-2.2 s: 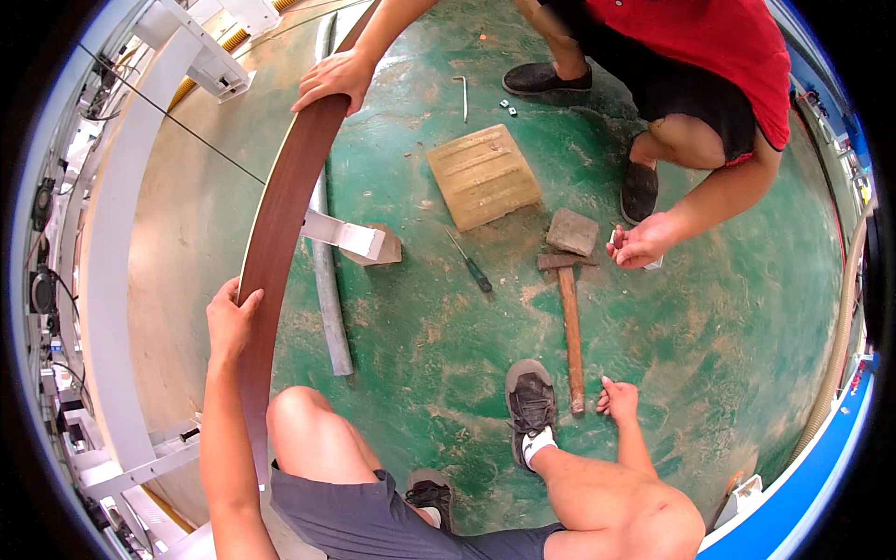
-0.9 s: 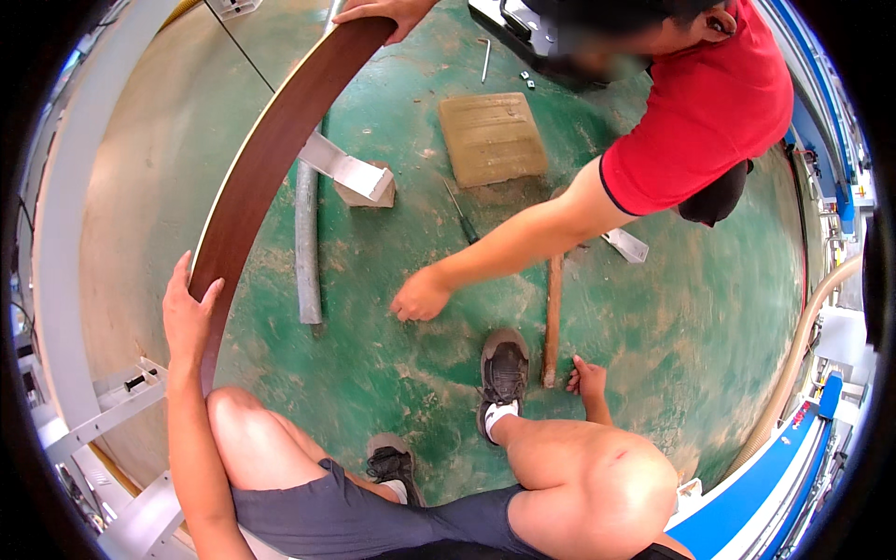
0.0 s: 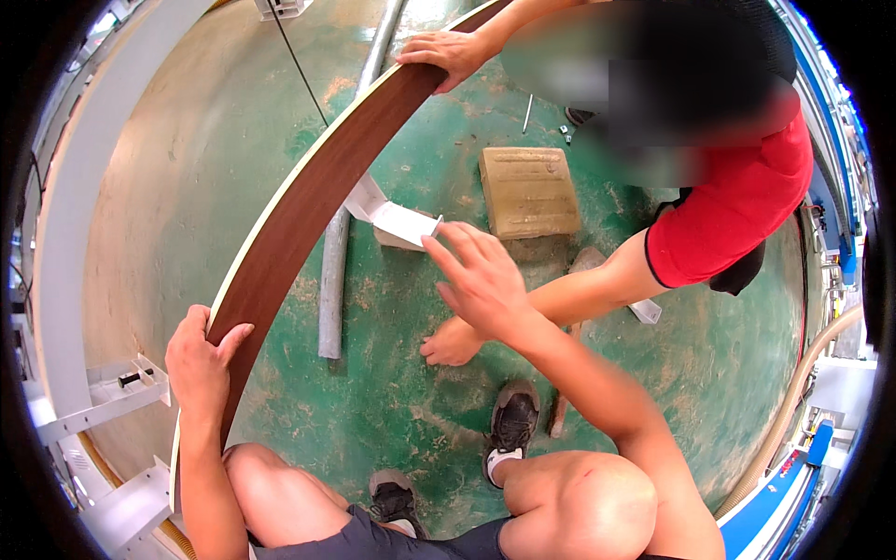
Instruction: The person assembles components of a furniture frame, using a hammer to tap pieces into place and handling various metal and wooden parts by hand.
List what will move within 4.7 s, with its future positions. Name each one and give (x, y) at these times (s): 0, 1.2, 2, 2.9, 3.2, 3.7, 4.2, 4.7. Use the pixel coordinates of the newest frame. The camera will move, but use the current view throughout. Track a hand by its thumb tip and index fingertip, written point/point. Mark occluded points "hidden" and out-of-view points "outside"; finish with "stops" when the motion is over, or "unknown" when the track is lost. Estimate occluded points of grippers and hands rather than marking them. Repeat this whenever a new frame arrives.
brown board with aluminium rail and white bracket: (287, 235) (261, 151) (309, 183) (287, 191) (331, 172) (357, 162) (370, 169) (361, 169)
wooden-handled hammer: (564, 392) (564, 392) (564, 392) (564, 392) (564, 392) (585, 334) (653, 194) (679, 218)
left hand: (243, 328)/(207, 325) (157, 241)/(142, 265) (174, 267)/(207, 308) (214, 378)/(211, 309) (239, 382)/(231, 310) (259, 381)/(256, 330) (295, 386)/(248, 334) (289, 384)/(237, 324)
right hand: (449, 278)/(430, 239) (446, 183)/(448, 145) (382, 2)/(388, 19) (461, 77)/(478, 31) (563, 350)/(597, 326) (554, 380)/(570, 366) (562, 287)/(584, 220) (583, 256)/(592, 205)

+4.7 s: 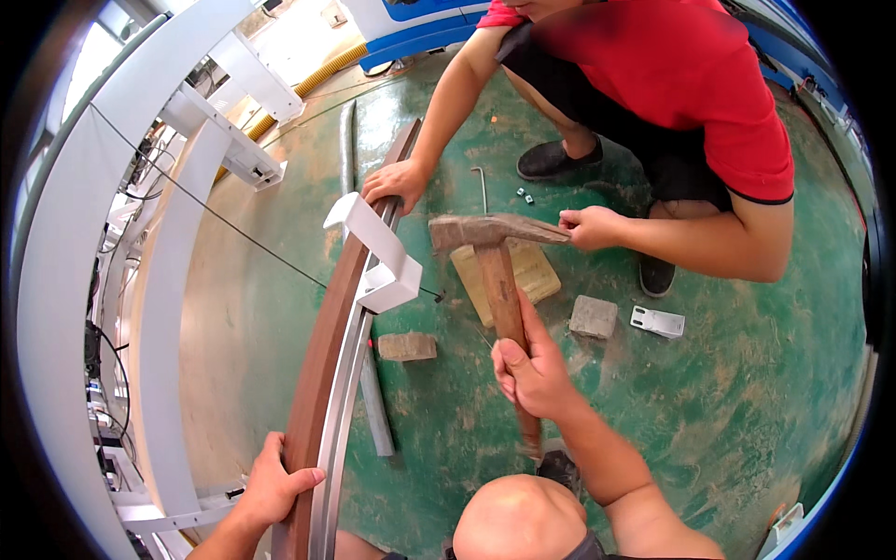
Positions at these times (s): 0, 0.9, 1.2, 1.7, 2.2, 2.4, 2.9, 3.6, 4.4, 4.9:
brown board with aluminium rail and white bracket: (336, 329) (332, 326) (324, 335) (335, 349) (332, 352) (334, 352) (333, 350) (329, 346) (319, 349) (315, 356)
wooden-handled hammer: (504, 305) (467, 298) (561, 264) (534, 265) (421, 319) (568, 262) (555, 265) (534, 275) (464, 261) (477, 257)
left hand: (317, 474)/(289, 443) (312, 465)/(295, 438) (306, 460)/(296, 439) (319, 463)/(304, 438) (320, 453)/(312, 432) (326, 461)/(317, 440) (325, 457)/(314, 437) (324, 454)/(315, 436) (308, 447)/(305, 434) (304, 450)/(299, 437)
right hand: (497, 344)/(506, 289) (473, 331)/(483, 275) (560, 303)/(587, 251) (561, 281)/(583, 226) (450, 330)/(447, 285) (611, 261)/(610, 223) (575, 271)/(597, 221) (547, 276)/(584, 229) (476, 275)/(491, 220) (492, 271)/(504, 218)

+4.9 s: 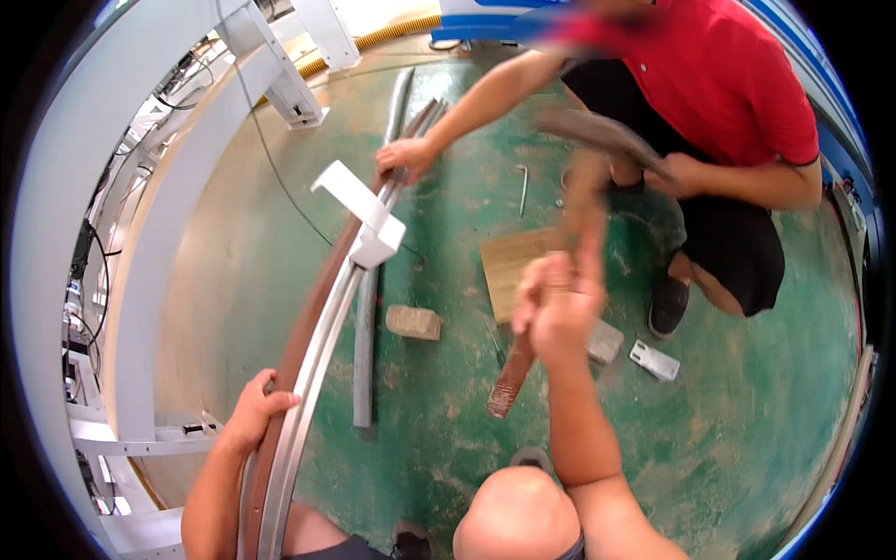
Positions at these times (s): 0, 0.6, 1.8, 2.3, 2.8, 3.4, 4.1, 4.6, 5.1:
brown board with aluminium rail and white bracket: (326, 301) (326, 293) (302, 281) (294, 284) (297, 286) (298, 294) (305, 311) (324, 272) (338, 274)
wooden-handled hammer: (568, 241) (568, 276) (487, 240) (556, 229) (487, 270) (558, 405) (519, 407) (511, 410) (501, 415)
tan brick piece: (413, 323) (413, 323) (413, 323) (413, 323) (413, 323) (413, 323) (413, 323) (412, 307) (444, 321)
left hand: (292, 399)/(285, 383) (292, 392)/(281, 371) (270, 371)/(261, 355) (271, 376)/(265, 362) (277, 374)/(264, 358) (288, 378)/(255, 353) (286, 368)/(286, 357) (284, 320)/(315, 346) (301, 326)/(322, 343)
right hand: (557, 259)/(576, 213) (532, 282)/(552, 241) (474, 257)/(501, 208) (561, 214)/(596, 184) (483, 287)/(528, 239) (573, 433)/(584, 393) (539, 417)/(546, 383) (430, 323)/(434, 300) (464, 354)/(475, 317)

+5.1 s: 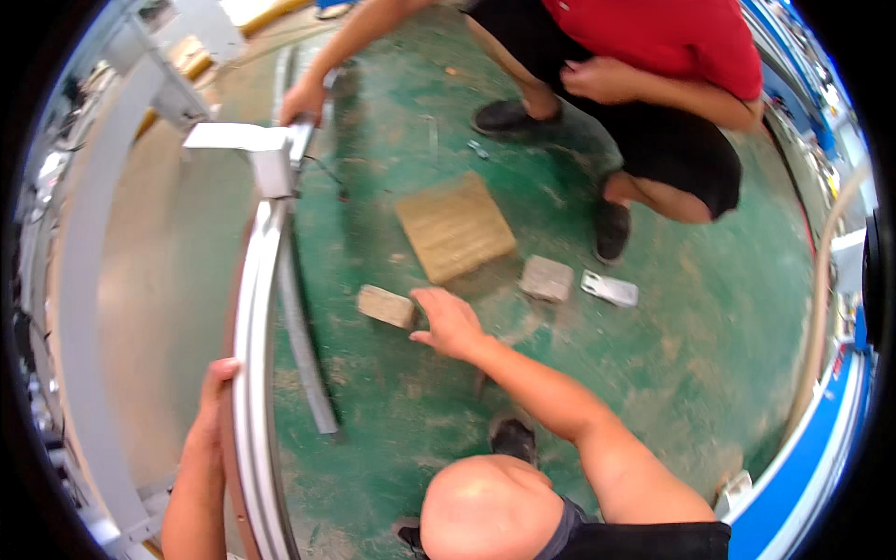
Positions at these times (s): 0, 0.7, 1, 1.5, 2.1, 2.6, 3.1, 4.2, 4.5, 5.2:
brown board with aluminium rail and white bracket: (258, 287) (253, 285) (257, 290) (261, 289) (258, 287) (251, 283) (255, 274) (267, 277) (270, 280) (266, 306)
tan brick piece: (386, 307) (386, 307) (384, 307) (380, 309) (375, 311) (364, 308) (370, 309) (337, 274) (337, 276) hidden
grey stone block: (546, 279) (409, 292) (371, 302) (367, 293) (382, 291) (366, 288) (373, 289) (339, 249) (344, 242) (344, 242)
left hand: (234, 359)/(263, 368) (237, 346)/(266, 359) (241, 341)/(275, 354) (247, 337)/(277, 348) (244, 341)/(277, 350) (241, 337)/(279, 339) (236, 331)/(277, 337) (252, 336)/(294, 341) (257, 332)/(298, 341) (255, 358)/(261, 357)
right hand: (413, 336)/(414, 294) (417, 322)/(413, 252) (391, 331)/(361, 299) (376, 310)/(362, 272) (396, 319)/(398, 272) (387, 317)/(382, 271) (391, 314)/(386, 271) (348, 287)/(354, 218) (346, 270)/(357, 204) (254, 232)/(269, 246)

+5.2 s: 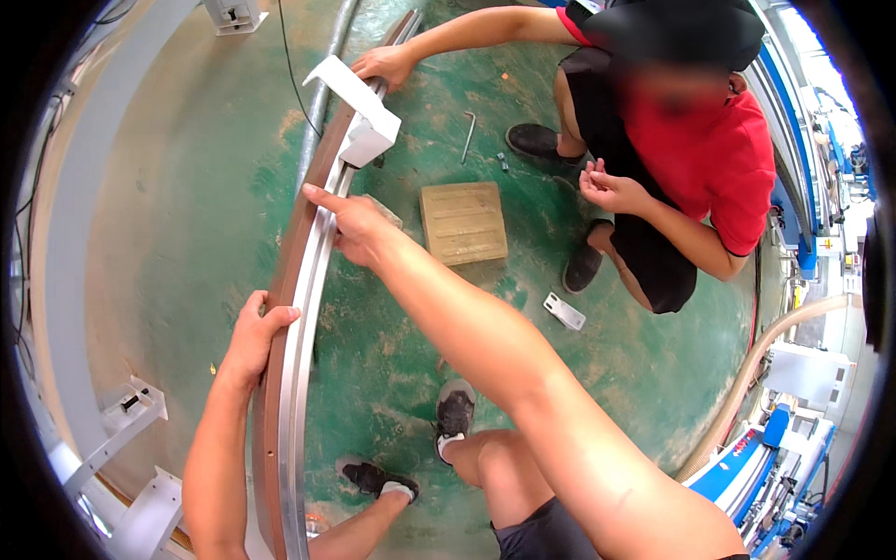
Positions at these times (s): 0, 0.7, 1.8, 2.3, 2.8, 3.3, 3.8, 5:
brown board with aluminium rail and white bracket: (302, 259) (300, 240) (276, 251) (297, 262) (389, 246) (443, 251) (453, 221) (406, 129)
left hand: (292, 310)/(283, 302) (287, 322)/(253, 291) (258, 376)/(238, 336) (264, 363)/(281, 344) (345, 336)/(362, 328) (442, 338)/(422, 328) (393, 264)/(340, 218) (398, 241)/(363, 198)
right hand: (307, 187)/(310, 198) (317, 189)/(326, 201) (291, 152)/(324, 103) (374, 151)/(400, 149) (356, 255)/(371, 249) (434, 268)/(435, 255) (469, 260)/(463, 233) (449, 257)/(473, 229)

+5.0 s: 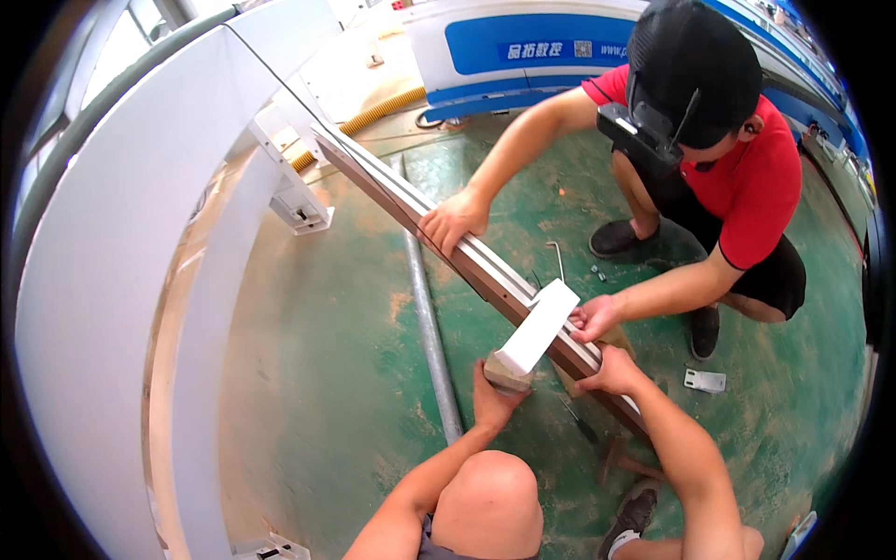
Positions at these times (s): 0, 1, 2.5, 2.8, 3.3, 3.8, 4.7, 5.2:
brown board with aluminium rail and white bracket: (497, 284) (534, 301) (684, 132) (762, 101) (711, 23) stops
left hand: (528, 388)/(483, 360) (524, 405)/(487, 366) (658, 528)/(694, 532) (638, 512)/(694, 559) (435, 170)/(441, 15) (220, 407)/(173, 342) (234, 449)/(200, 425) (238, 448)/(206, 429)
right hand: (579, 386)/(591, 351) (594, 372)/(602, 347) (755, 222)/(755, 196) (829, 187)/(841, 137) unknown

